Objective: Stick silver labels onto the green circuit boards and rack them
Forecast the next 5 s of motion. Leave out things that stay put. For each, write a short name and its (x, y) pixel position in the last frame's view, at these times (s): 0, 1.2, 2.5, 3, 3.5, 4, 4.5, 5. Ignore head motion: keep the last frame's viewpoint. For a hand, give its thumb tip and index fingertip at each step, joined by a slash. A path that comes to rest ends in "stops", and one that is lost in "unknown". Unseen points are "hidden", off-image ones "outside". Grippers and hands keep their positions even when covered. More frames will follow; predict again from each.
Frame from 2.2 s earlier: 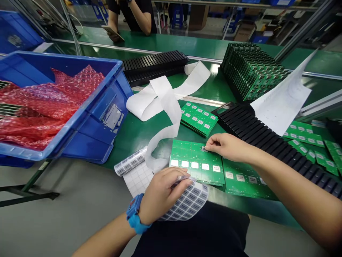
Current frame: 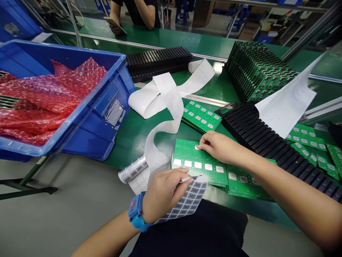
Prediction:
strip of silver labels on white backing: (187, 199) (183, 210) (130, 160) (115, 158) (95, 155) (161, 178) (162, 183) (160, 182)
green circuit board panel: (199, 161) (199, 161) (195, 156) (252, 172) (200, 114) (202, 116) stops
green circuit board panel: (248, 181) (248, 181) (248, 181) (253, 180) (200, 119) hidden hidden hidden
left hand: (189, 182)/(191, 181) (185, 184)/(188, 186) (91, 128)/(105, 133) unknown
right hand: (199, 146)/(203, 151) (188, 146)/(193, 149) (198, 182)/(205, 159) (261, 200)/(256, 181) (195, 121)/(199, 107) (172, 172)/(171, 170) (173, 173)/(166, 164) (177, 171)/(170, 173)

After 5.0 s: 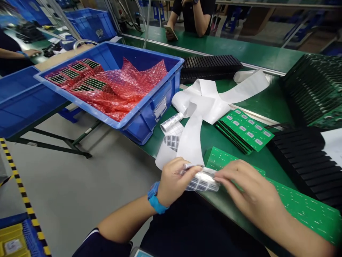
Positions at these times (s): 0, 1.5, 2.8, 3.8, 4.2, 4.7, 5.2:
strip of silver labels on white backing: (202, 181) (209, 192) (219, 200) (224, 207) (229, 206) (234, 208) (249, 231)
left hand: (198, 166)/(194, 173) (204, 183)/(215, 182) (220, 202)/(221, 179) (223, 191)/(221, 196) (226, 192)/(222, 197) (226, 188)/(219, 196) (251, 218)/(250, 222)
right hand: (223, 176)/(217, 176) (227, 176)/(222, 170) (255, 187)/(246, 179) (237, 202)/(228, 195) (245, 205)/(239, 188) (269, 217)/(258, 212) (264, 190)/(263, 199)

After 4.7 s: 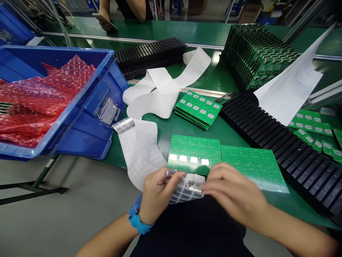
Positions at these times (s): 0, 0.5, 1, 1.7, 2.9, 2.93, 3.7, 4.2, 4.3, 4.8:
strip of silver labels on white backing: (187, 189) (202, 204) (210, 199) (218, 201) (221, 199) (222, 200) (218, 193) (217, 192) (219, 192) (226, 188)
left hand: (180, 173)/(178, 182) (203, 191)/(204, 195) (203, 187)/(211, 190) (214, 179)/(214, 191) (213, 181)/(223, 176) (213, 181)/(225, 177) (222, 179)/(223, 176) (220, 176)/(219, 179) (220, 178)/(220, 181) (221, 172)/(232, 173)
right hand: (213, 185)/(203, 185) (217, 159)/(219, 167) (232, 164)/(224, 154) (227, 181)/(222, 174) (264, 172)/(251, 161) (264, 172)/(250, 161) (236, 191)/(234, 183) (235, 187)/(227, 171) (238, 186)/(233, 184) (274, 170)/(280, 180)

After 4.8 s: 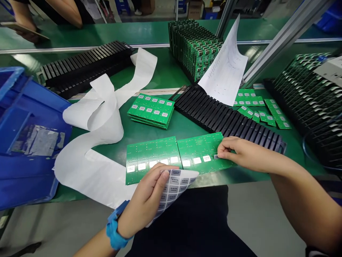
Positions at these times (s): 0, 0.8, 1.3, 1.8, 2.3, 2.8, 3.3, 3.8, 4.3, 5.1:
strip of silver labels on white backing: (174, 187) (191, 192) (189, 185) (189, 193) (189, 193) (189, 192) (181, 185) (168, 190) (172, 187) (183, 194)
left hand: (168, 173)/(179, 170) (184, 180)/(193, 179) (184, 175)/(190, 183) (184, 182)/(189, 187) (184, 182)/(188, 187) (184, 182)/(189, 185) (172, 172)/(168, 189) (168, 175)/(171, 177) (168, 170)/(166, 181) (183, 182)/(186, 189)
right hand: (219, 152)/(226, 159) (229, 152)/(222, 150) (204, 170)/(198, 162) (221, 136)/(225, 140) (218, 137)/(223, 139) (210, 138)/(204, 133) (202, 162)/(201, 154) (181, 177)/(178, 182) (198, 142)/(202, 147) (195, 139)/(191, 134)

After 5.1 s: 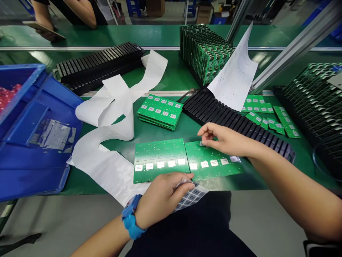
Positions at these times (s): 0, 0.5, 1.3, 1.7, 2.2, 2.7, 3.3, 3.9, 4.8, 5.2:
strip of silver labels on white backing: (191, 196) (187, 189) (189, 198) (190, 198) (177, 197) (159, 195) (153, 195) (145, 210) (140, 207) (141, 212)
left hand: (192, 184)/(195, 191) (183, 174)/(192, 173) (188, 187)/(188, 198) (188, 190)/(190, 194) (171, 184)/(176, 190) (157, 181)/(162, 175) (147, 175)/(148, 184) (153, 190)/(155, 193) (135, 182)/(149, 183) (138, 185)/(139, 202)
right hand: (205, 141)/(201, 137) (201, 150)/(198, 149) (192, 145)/(194, 149) (189, 140)/(184, 134) (179, 144)/(174, 143) (168, 181)/(172, 185) (165, 163)/(169, 167) (169, 144)/(170, 143) (147, 161)/(145, 159) (142, 149)/(148, 151)

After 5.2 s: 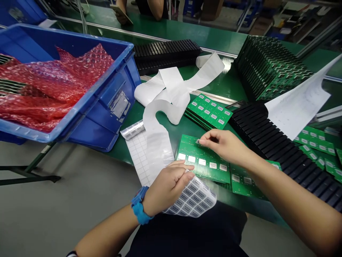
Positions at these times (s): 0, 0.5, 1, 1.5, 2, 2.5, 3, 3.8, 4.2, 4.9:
strip of silver labels on white backing: (192, 199) (191, 202) (190, 203) (192, 203) (169, 193) (180, 195) (176, 189) (176, 193) (174, 192) (173, 201)
green circuit board panel: (204, 159) (204, 159) (204, 159) (203, 160) (260, 174) (215, 106) (209, 112) stops
green circuit board panel: (255, 180) (255, 180) (255, 180) (255, 180) (255, 180) (212, 111) hidden hidden hidden hidden
left hand: (191, 174)/(188, 189) (192, 175)/(186, 192) (194, 176)/(186, 192) (192, 176)/(187, 192) (147, 173)/(159, 166) (183, 183)/(179, 157) (181, 167)/(179, 161) (176, 168)/(180, 167) (175, 169)/(179, 166) (182, 186)/(183, 184)
right hand: (198, 143)/(200, 147) (195, 142)/(197, 145) (184, 138)/(178, 131) (195, 162)/(199, 150) (266, 198)/(264, 175) (216, 122)/(221, 98) (192, 172)/(190, 167) (192, 169)/(189, 171) (189, 168)/(184, 164) (182, 155)/(185, 161)

